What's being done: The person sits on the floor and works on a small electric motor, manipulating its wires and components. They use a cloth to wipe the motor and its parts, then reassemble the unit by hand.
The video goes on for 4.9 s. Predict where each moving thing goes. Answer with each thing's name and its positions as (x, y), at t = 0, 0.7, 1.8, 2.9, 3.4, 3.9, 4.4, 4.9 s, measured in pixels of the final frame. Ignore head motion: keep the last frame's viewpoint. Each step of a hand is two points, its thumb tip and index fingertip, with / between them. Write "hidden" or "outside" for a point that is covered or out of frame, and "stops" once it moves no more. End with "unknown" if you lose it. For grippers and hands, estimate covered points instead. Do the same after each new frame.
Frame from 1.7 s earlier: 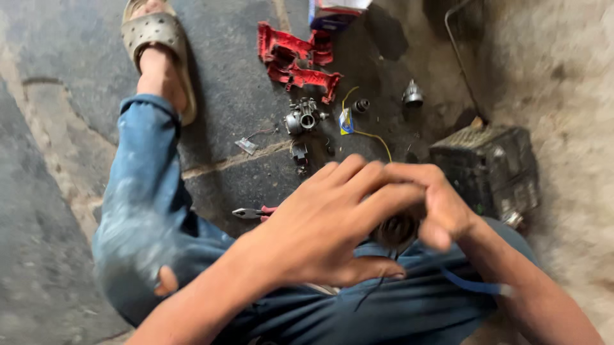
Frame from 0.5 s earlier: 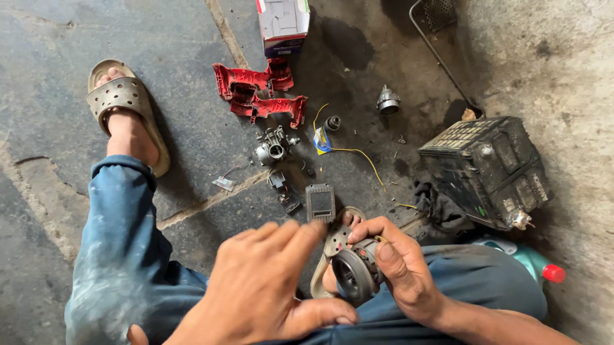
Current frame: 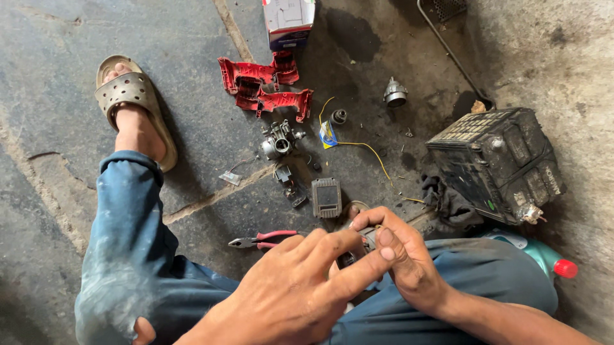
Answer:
small electric motor with red, blue and black wires: (367, 245) (367, 257) (364, 279) (377, 304) (362, 327) (378, 304) (398, 278) (368, 287)
round silver metal motor end cap: (347, 260) (354, 265) (340, 285) (344, 300) (345, 327) (340, 319) (336, 311) (314, 283)
left hand: (339, 294)/(388, 248) (355, 297)/(360, 220) (324, 298)/(343, 252) (354, 337)/(348, 286) (351, 344)/(348, 322) unknown
right hand: (387, 238)/(362, 232) (378, 227)/(352, 230) (352, 310)/(355, 248) (368, 321)/(372, 276) (379, 324)/(362, 313) (391, 314)/(381, 279) (386, 304)/(398, 256) (358, 310)/(367, 273)

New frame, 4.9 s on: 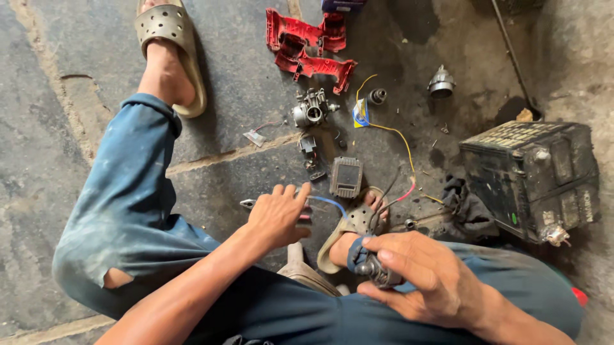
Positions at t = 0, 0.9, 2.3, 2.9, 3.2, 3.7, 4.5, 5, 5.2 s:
small electric motor with red, blue and black wires: (382, 270) (399, 289) (434, 288) (427, 281) (432, 281) (427, 279) (433, 262) (414, 245) (415, 240)
round silver metal motor end cap: (321, 254) (299, 214) stops
left hand: (311, 232)/(311, 184) (345, 301)/(361, 284) (401, 308)/(394, 273) (398, 297)/(391, 266) (388, 292)/(392, 248) (390, 285)/(380, 245) (394, 259)/(385, 229) (394, 237)/(380, 214) (395, 232)/(377, 213)
right hand: (363, 290)/(388, 255) (371, 320)/(424, 292) (425, 321)/(499, 289) (418, 311)/(497, 305) (417, 305)/(496, 300) (448, 309)/(483, 285) (461, 273)/(487, 245) (440, 267)/(465, 206) (439, 263)/(462, 204)

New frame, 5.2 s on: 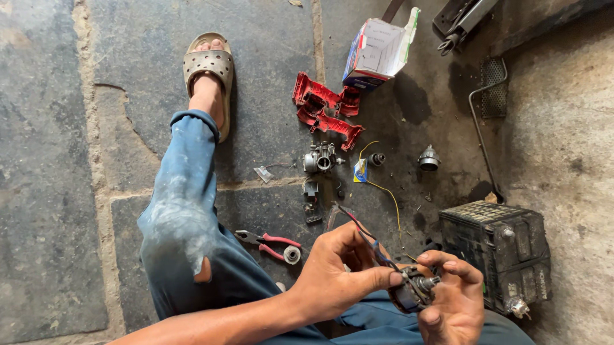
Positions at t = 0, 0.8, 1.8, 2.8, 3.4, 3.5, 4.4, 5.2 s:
small electric motor with red, blue and black wires: (411, 290) (409, 293) (409, 276) (449, 280) (448, 288) (447, 289) (435, 318) (411, 334)
left hand: (397, 279)/(380, 260) (396, 280)/(376, 264) (372, 234)/(376, 226) (380, 258)/(382, 252) (378, 254)/(383, 250) (378, 255)/(382, 250) (356, 254)/(362, 255) (337, 252)/(342, 254)
right hand: (430, 316)/(450, 263) (426, 319)/(444, 268) (428, 288)/(434, 248) (479, 295)/(478, 267) (481, 297)/(478, 265) (480, 297)/(477, 266) outside outside

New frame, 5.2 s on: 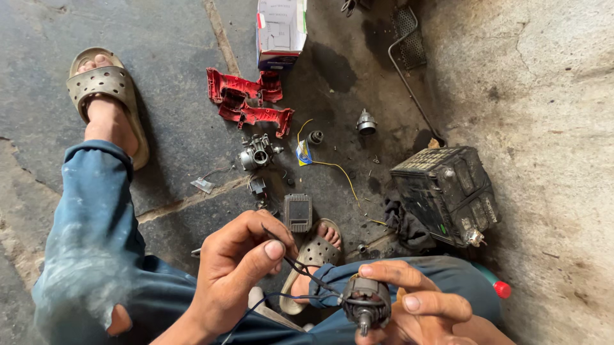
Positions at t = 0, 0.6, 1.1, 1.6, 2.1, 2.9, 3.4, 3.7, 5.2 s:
small electric motor with red, blue and black wires: (366, 302) (382, 293) (381, 289) (379, 297) (379, 304) (383, 283) (392, 288) (402, 308) (383, 289)
left hand: (277, 247)/(285, 247) (281, 268)/(292, 266) (282, 272)/(295, 269) (281, 271)/(292, 266) (281, 268)/(292, 264) (289, 253)/(296, 247) (344, 299)/(326, 226) (344, 314)/(340, 274) (345, 281)/(339, 245)
right hand: (356, 320)/(425, 316) (388, 330)/(427, 274) (392, 330)/(458, 302) (373, 320)/(427, 304) (378, 320)/(398, 316) (407, 320)/(449, 270) (396, 324)/(463, 302) (412, 322)/(436, 286) (419, 313)/(438, 236)

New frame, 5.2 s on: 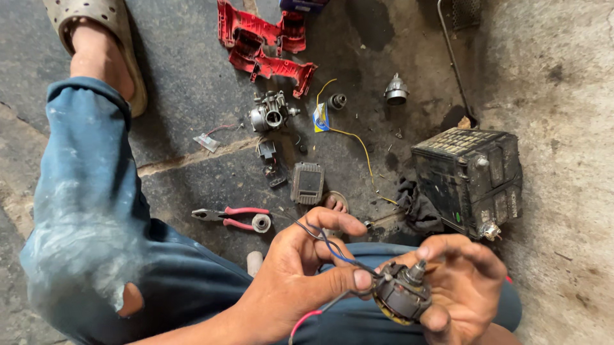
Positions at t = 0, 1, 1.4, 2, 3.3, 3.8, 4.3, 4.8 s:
small electric motor with red, blue and black wires: (402, 292) (398, 298) (397, 311) (387, 303) (399, 275) (397, 271) (402, 268) (386, 287)
left hand: (362, 279)/(357, 235) (372, 289)/(362, 263) (368, 300)/(361, 283) (348, 293)/(345, 272) (364, 277)/(363, 255) (371, 265)/(366, 253) (370, 265)/(369, 255) (337, 272)/(342, 269)
right hand: (436, 320)/(474, 244) (421, 323)/(463, 237) (440, 342)/(479, 306) (433, 320)/(416, 283) (387, 303)/(431, 271) (390, 292)/(429, 262) (409, 279)/(416, 239) (436, 315)/(426, 280)

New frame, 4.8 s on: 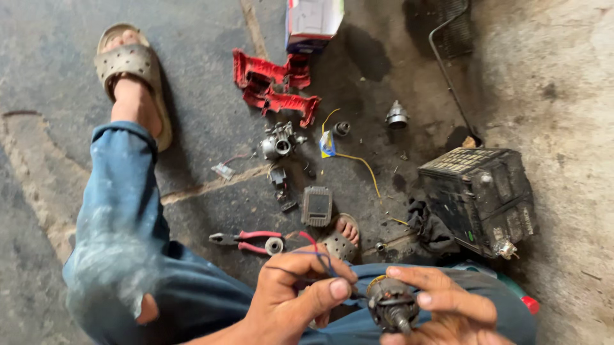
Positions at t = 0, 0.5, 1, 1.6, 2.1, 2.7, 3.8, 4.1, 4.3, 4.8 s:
small electric motor with red, blue and black wires: (392, 303) (393, 312) (390, 314) (389, 316) (379, 310) (364, 302) (377, 288) (379, 286) (379, 292) (381, 295)
left hand: (342, 287)/(349, 285) (339, 302)/(347, 299) (338, 297)/(347, 298) (336, 301)/(345, 301) (364, 333)/(371, 283) (363, 328)/(365, 294) (365, 322)/(371, 274) (355, 307)/(371, 271) (355, 311)/(367, 271) (354, 317)/(371, 277)
right hand: (445, 332)/(433, 296) (422, 342)/(420, 325) (417, 341)/(416, 322) (415, 334)/(418, 321) (394, 333)/(408, 295) (389, 304)/(395, 286) (389, 314)/(376, 251) (388, 313)/(379, 253) (384, 319)/(383, 261) (387, 323)/(385, 264)

